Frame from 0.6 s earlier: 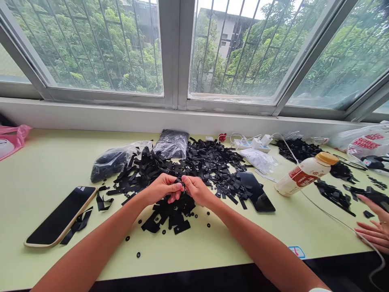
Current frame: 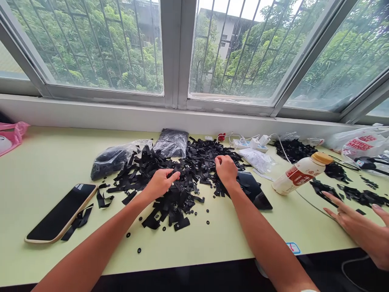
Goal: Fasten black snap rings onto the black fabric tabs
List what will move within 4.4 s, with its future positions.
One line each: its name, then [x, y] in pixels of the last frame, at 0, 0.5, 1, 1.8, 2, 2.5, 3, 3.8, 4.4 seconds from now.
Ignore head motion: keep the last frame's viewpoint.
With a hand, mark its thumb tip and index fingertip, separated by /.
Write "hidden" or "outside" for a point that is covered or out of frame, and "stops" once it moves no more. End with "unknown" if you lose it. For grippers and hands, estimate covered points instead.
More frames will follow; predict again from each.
black fabric tab: hidden [173, 179] [181, 173] [181, 175] [181, 178] [183, 182] [185, 184] hidden hidden
left hand: [181, 174]/[176, 182] [179, 179]/[179, 179] [183, 177]/[184, 171] [185, 181]/[181, 189] [185, 180]/[179, 189] [186, 188]/[187, 194] [187, 187]/[187, 193] [174, 174]/[171, 180] [176, 175]/[176, 169]
right hand: [216, 159]/[215, 159] [219, 158]/[217, 158] [184, 177]/[180, 174] [188, 176]/[181, 170] [186, 174]/[186, 174] [184, 178]/[187, 187] [183, 174]/[186, 190] [203, 164]/[202, 162] [206, 154]/[205, 156]

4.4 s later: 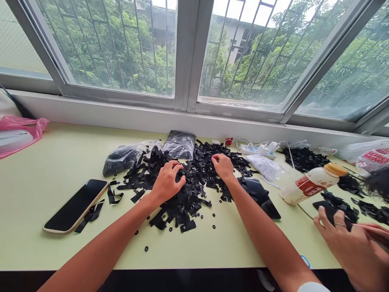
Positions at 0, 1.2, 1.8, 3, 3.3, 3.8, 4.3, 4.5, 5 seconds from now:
black fabric tab: [180, 174] [188, 177] [192, 181] hidden hidden hidden hidden hidden hidden
black fabric tab: hidden hidden hidden hidden [176, 170] [189, 179] [189, 181] [189, 184] [189, 188]
left hand: [184, 176]/[184, 170] [192, 180]/[190, 184] [194, 184]/[193, 187] [174, 170]/[176, 164] [180, 172]/[180, 165] [194, 181]/[194, 184] [194, 183]/[186, 194] [195, 188]/[194, 195] [193, 195]/[191, 202]
right hand: [213, 157]/[212, 158] [194, 177]/[189, 177] [194, 175]/[192, 181] [221, 167]/[223, 170] [221, 164]/[222, 165] [193, 175]/[193, 178] [193, 177]/[194, 183] [192, 181]/[193, 188] [189, 184]/[192, 196]

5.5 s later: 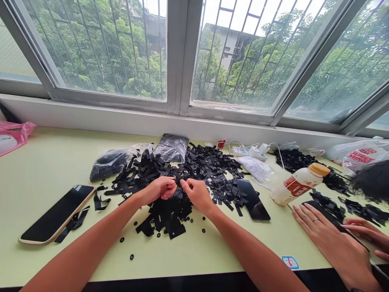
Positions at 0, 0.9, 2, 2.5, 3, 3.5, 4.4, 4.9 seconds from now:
black fabric tab: hidden hidden [169, 171] [178, 177] [180, 183] [178, 187] [177, 179] hidden
left hand: [178, 180]/[168, 189] [172, 179]/[170, 186] [172, 172]/[172, 165] [180, 180]/[176, 188] [184, 187]/[182, 195] [179, 189]/[178, 195] [175, 179]/[179, 177] [171, 184]/[174, 176]
right hand: [182, 180]/[188, 193] [190, 173]/[189, 176] [189, 170]/[186, 170] [182, 179]/[181, 177] [182, 180]/[184, 188] [180, 180]/[180, 193] [177, 183]/[176, 186] [197, 175]/[198, 173]

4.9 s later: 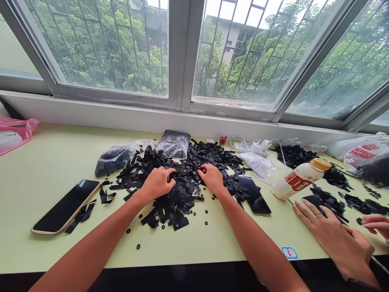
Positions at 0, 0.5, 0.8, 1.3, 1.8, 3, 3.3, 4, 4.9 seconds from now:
black fabric tab: hidden [175, 174] [176, 178] [182, 171] [181, 173] [178, 171] [180, 171] [183, 173] [182, 179]
left hand: [173, 179]/[177, 172] [180, 175]/[181, 170] [181, 178]/[182, 175] [184, 174]/[184, 178] [183, 177]/[183, 182] [181, 178]/[181, 181] [183, 178]/[176, 183] [183, 182]/[183, 177] [185, 184]/[182, 187]
right hand: [199, 170]/[200, 169] [197, 163]/[197, 164] [200, 165]/[199, 166] [184, 173]/[185, 171] [185, 172]/[186, 173] [184, 173]/[185, 186] [186, 169]/[180, 173] [182, 174]/[182, 177] [183, 176]/[185, 185]

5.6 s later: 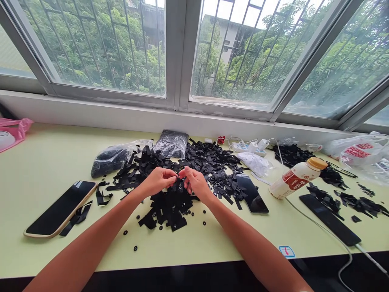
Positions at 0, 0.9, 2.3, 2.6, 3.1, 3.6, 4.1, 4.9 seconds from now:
black fabric tab: hidden [170, 171] [182, 181] [181, 180] [179, 176] [188, 170] hidden hidden
left hand: [179, 179]/[179, 181] [176, 174]/[175, 163] [185, 185]/[183, 190] [182, 181]/[178, 188] [179, 175]/[177, 182] [173, 178]/[177, 179] [177, 182]/[179, 172] [179, 174]/[176, 181]
right hand: [186, 168]/[180, 176] [214, 161]/[212, 162] [183, 176]/[185, 186] [182, 175]/[185, 185] [180, 178]/[177, 180] [190, 168]/[188, 172] [199, 150]/[197, 150] [179, 175]/[181, 180]

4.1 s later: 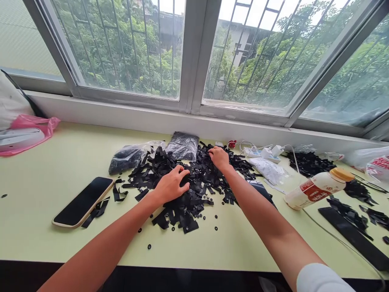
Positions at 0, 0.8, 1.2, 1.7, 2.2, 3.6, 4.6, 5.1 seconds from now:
black fabric tab: [185, 178] [188, 176] [193, 178] [194, 180] [193, 177] hidden hidden hidden
black fabric tab: hidden hidden hidden hidden hidden [182, 177] [193, 185] [194, 185]
left hand: [189, 183]/[190, 174] [192, 176]/[188, 183] [195, 177]/[192, 186] [194, 176]/[193, 184] [193, 175]/[192, 179] [189, 177]/[185, 178] [195, 188]/[188, 195] [197, 186]/[187, 191]
right hand: [210, 153]/[208, 153] [192, 177]/[193, 182] [196, 176]/[196, 184] [197, 174]/[197, 185] [194, 176]/[193, 181] [221, 168]/[222, 170] [194, 180]/[194, 188] [195, 177]/[197, 187]

